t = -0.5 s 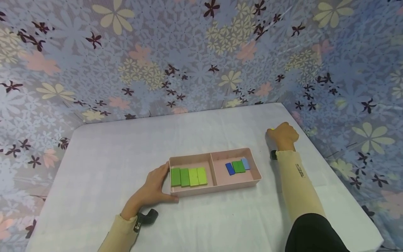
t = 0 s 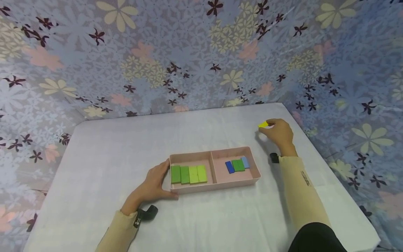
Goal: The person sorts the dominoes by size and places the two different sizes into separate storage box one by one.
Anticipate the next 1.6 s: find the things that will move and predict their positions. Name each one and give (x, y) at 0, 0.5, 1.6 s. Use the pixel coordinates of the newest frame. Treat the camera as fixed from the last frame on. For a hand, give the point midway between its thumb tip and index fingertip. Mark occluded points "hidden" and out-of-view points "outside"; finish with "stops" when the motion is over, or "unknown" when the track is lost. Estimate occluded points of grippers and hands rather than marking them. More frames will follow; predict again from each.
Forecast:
small yellow domino: (263, 125) (237, 145) (225, 168)
right hand: (267, 126) (242, 145) (229, 170)

